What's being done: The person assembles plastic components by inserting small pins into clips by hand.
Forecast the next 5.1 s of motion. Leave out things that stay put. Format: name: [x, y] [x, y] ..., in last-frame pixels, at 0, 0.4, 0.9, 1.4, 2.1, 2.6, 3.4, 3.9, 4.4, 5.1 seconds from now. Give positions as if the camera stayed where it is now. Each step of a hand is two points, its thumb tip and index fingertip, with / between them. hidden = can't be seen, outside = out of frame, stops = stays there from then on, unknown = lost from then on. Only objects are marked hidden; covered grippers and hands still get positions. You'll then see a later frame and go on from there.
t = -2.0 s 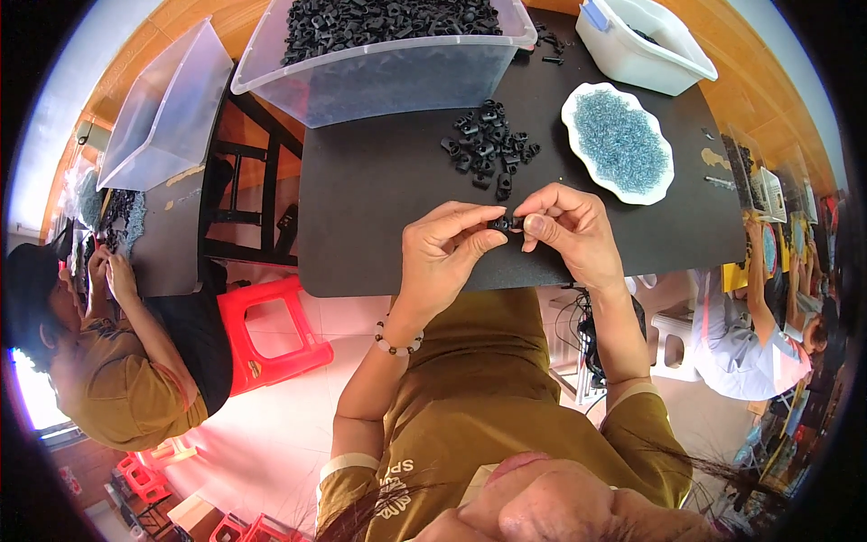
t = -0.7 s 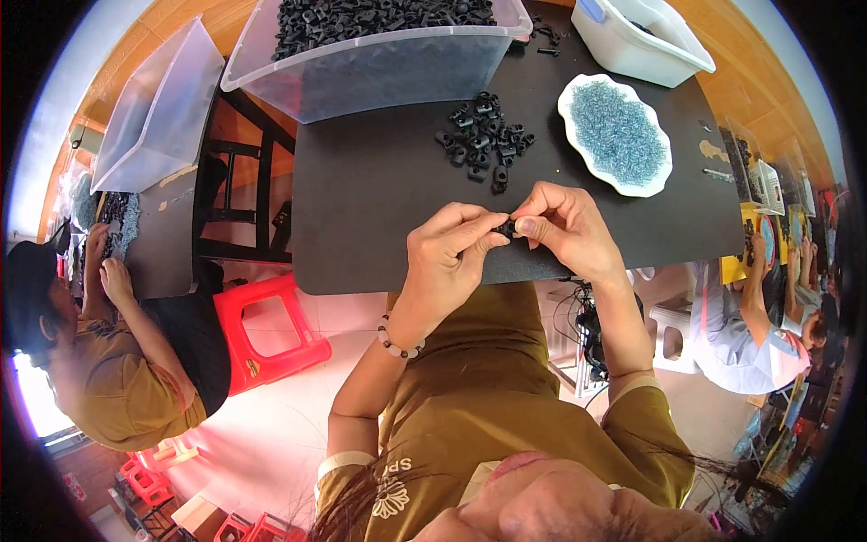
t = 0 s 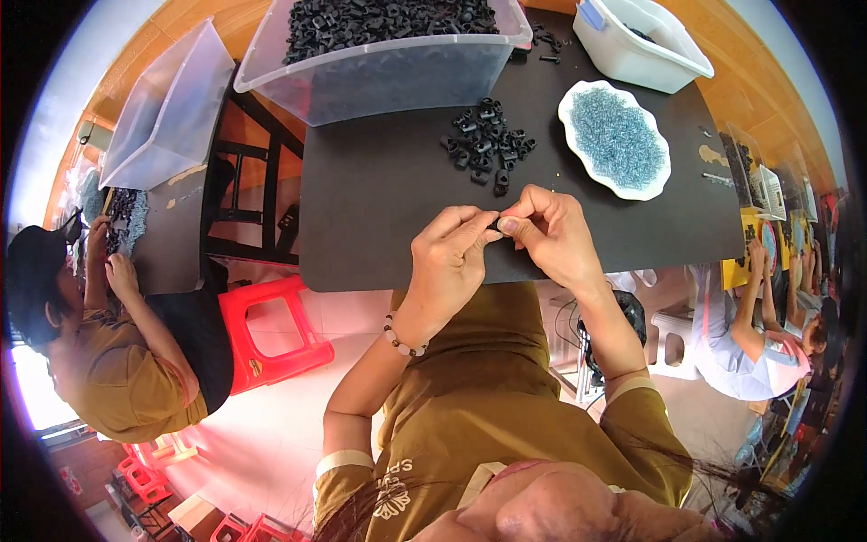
black plastic clip: [493, 226] [502, 231] [498, 223] [501, 226] [502, 234] [497, 232] [523, 241] [530, 254] [524, 259] [517, 237]
black plastic clip: hidden hidden [519, 209] [519, 220] [511, 231] [520, 233] [534, 237] [541, 251] [536, 254] [528, 235]
left hand: [491, 227]/[494, 211] [500, 233]/[503, 214] [503, 231]/[497, 211] [503, 235]/[500, 211] [505, 239]/[502, 220] [498, 232]/[500, 216] [523, 247]/[525, 225] [530, 265]/[532, 240] [524, 267]/[529, 245] [526, 247]/[520, 223]
right hand: [501, 221]/[510, 229] [513, 221]/[507, 216] [529, 202]/[513, 197] [527, 214]/[519, 212] [514, 227]/[519, 232] [503, 224]/[512, 233] [553, 211]/[507, 233] [557, 227]/[514, 246] [551, 234]/[509, 254] [530, 222]/[531, 226]

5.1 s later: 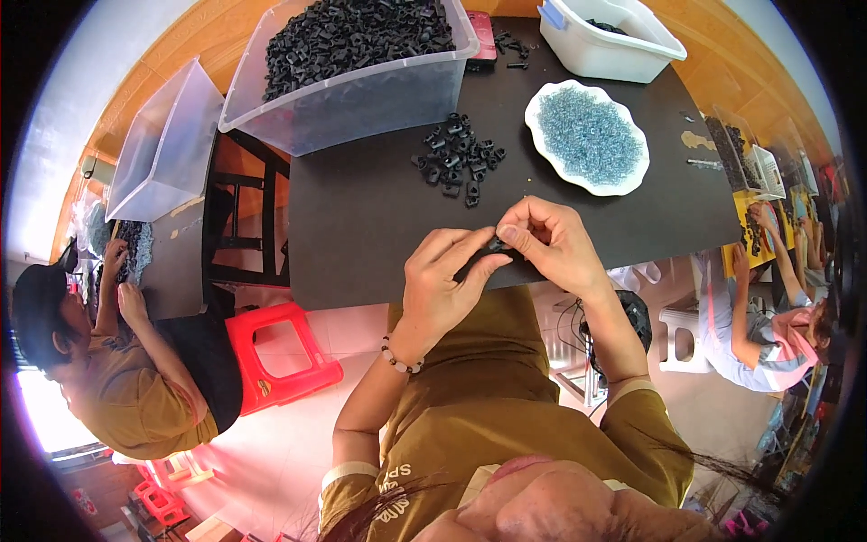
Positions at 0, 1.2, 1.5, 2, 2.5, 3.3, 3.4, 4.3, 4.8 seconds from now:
black plastic clip: hidden [480, 188] [478, 202] [469, 237] [451, 236] [465, 237] [463, 240] [471, 248] [473, 252]
left hand: [500, 255]/[491, 232] [474, 239]/[478, 223] [467, 232]/[461, 209] [472, 245]/[467, 221] [453, 241]/[452, 226] [469, 246]/[467, 231] [466, 248]/[463, 232] [475, 260]/[470, 240] [476, 265]/[473, 245]
right hand: [502, 230]/[506, 233] [496, 191]/[482, 182] [487, 205]/[473, 198] [480, 237]/[467, 243] [586, 156]/[587, 139] [605, 130]/[606, 125] [607, 133]/[607, 126] [598, 146]/[599, 141] [583, 146]/[582, 137]

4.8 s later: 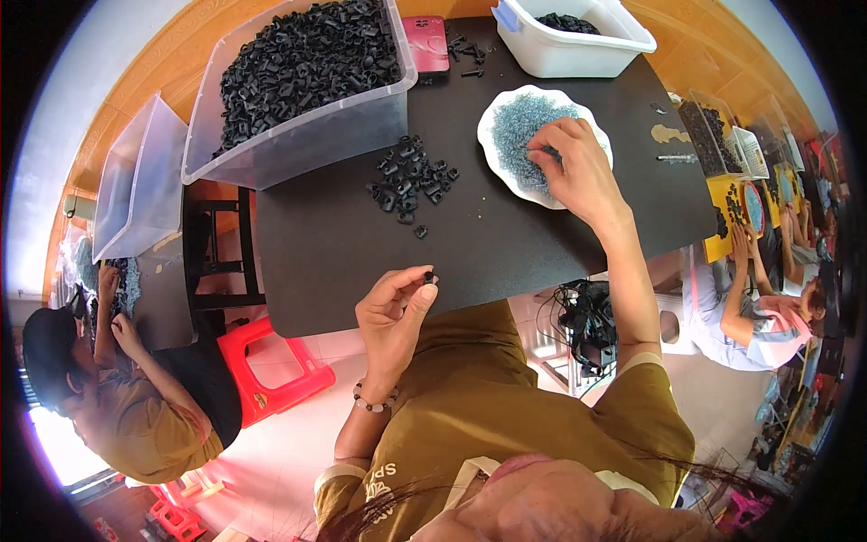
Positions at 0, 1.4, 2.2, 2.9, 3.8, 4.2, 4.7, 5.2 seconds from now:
black plastic clip: [429, 276] hidden hidden hidden [448, 246] [432, 270] [418, 283] [418, 284]
tiny bluish metal pin: hidden hidden hidden hidden [463, 245] [441, 269] hidden hidden
left hand: [433, 289]/[430, 270] [538, 160]/[539, 138] [541, 153]/[539, 132] [538, 158]/[528, 138] [454, 256]/[444, 234] [436, 281]/[427, 261] [425, 289]/[418, 274] [428, 291]/[418, 273]
right hand: [540, 156]/[539, 148] [556, 134]/[550, 147] [552, 127]/[544, 150] [568, 135]/[566, 147] [475, 237]/[480, 249] [449, 261]/[460, 262] [422, 276]/[433, 266] [421, 268]/[427, 266]

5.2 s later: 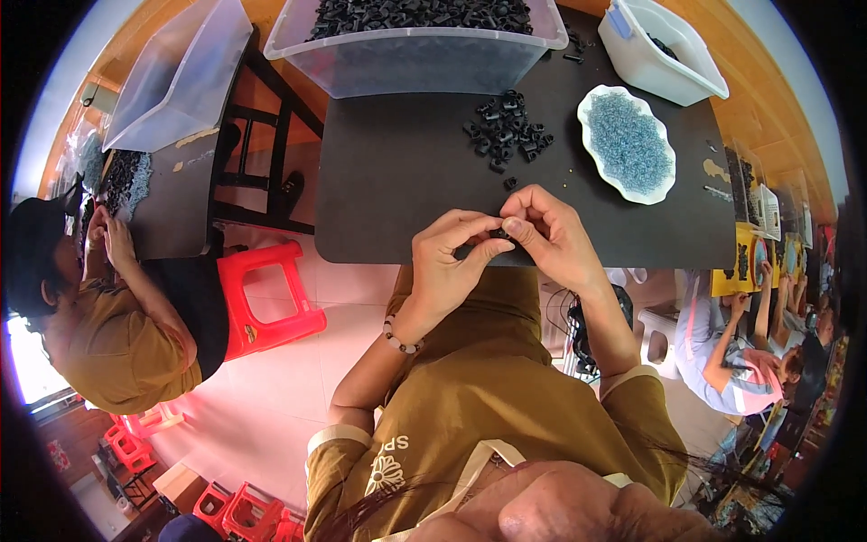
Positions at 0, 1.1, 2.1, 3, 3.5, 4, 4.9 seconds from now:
black plastic clip: [499, 233] [496, 229] [507, 239] [516, 255] [518, 262] [522, 263] [530, 265]
black plastic clip: [509, 183] [505, 181] [529, 230] [525, 252] [525, 258] [531, 260] [543, 263]
left hand: [507, 243]/[502, 222] [500, 243]/[498, 219] [509, 253]/[506, 226] [513, 262]/[517, 240] [509, 267]/[516, 251] [513, 253]/[517, 239] [524, 272]/[538, 249]
right hand: [507, 218]/[510, 218] [517, 189]/[517, 177] [533, 225]/[528, 219] [526, 253]/[534, 251] [520, 261]/[535, 261] [521, 246]/[530, 247] [561, 255]/[517, 258]

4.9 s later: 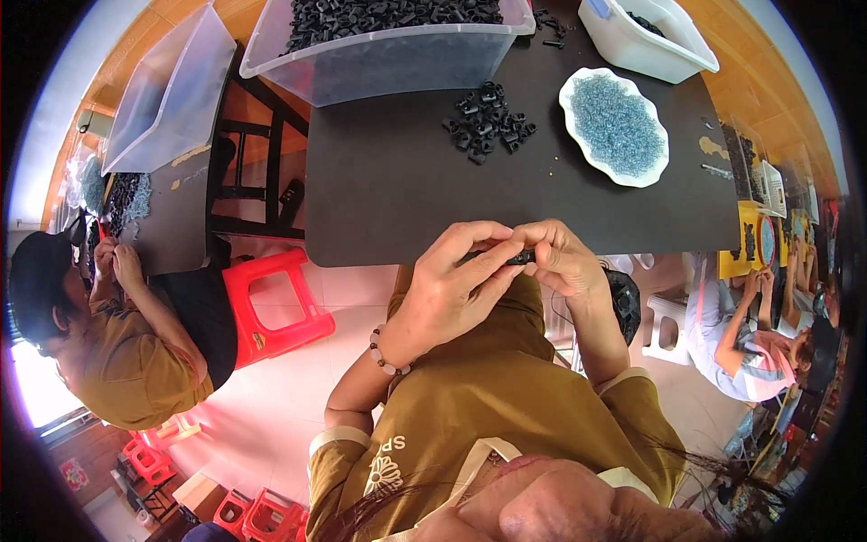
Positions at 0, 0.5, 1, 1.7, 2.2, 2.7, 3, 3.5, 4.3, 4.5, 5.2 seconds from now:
black plastic clip: [516, 257] [503, 255] [497, 239] outside hidden hidden hidden hidden hidden hidden hidden
black plastic clip: [528, 255] [514, 251] [508, 232] [672, 0] hidden hidden hidden hidden hidden hidden hidden
black plastic clip: hidden hidden hidden hidden hidden hidden [473, 203] [486, 216] [475, 217] [478, 217] [483, 213]
left hand: [511, 265]/[522, 242] [501, 262]/[505, 238] [495, 248]/[496, 227] [479, 208]/[480, 196] [483, 214]/[486, 198] [480, 214]/[485, 197] [458, 203]/[466, 182] [477, 218]/[484, 200] [470, 224]/[475, 205] [471, 222]/[477, 205] [475, 211]/[487, 202]
right hand: [546, 246]/[503, 251] [538, 240]/[491, 251] [534, 220]/[510, 227] [668, 1]/[672, 0] [496, 90]/[517, 84] [494, 93]/[512, 91] [484, 209]/[485, 189] [535, 199]/[539, 174] [629, 146]/[627, 134] [627, 147]/[626, 139] [640, 130]/[645, 129]

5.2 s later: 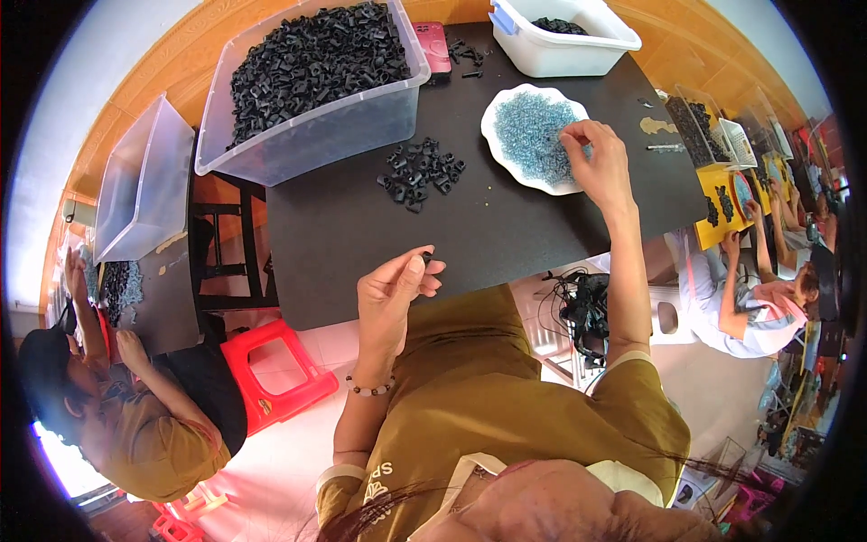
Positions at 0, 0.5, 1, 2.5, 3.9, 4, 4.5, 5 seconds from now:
black plastic clip: [425, 257] [438, 257] [431, 264] hidden [452, 262] hidden hidden hidden
tiny bluish metal pin: hidden hidden hidden hidden [551, 130] [550, 130] [553, 129] [535, 166]
right hand: [567, 135]/[572, 132] [576, 135]/[577, 134] [567, 145]/[562, 139] [535, 133]/[537, 127] [555, 124]/[550, 122] [556, 125]/[549, 121] [562, 125]/[558, 122] [543, 164]/[537, 160]

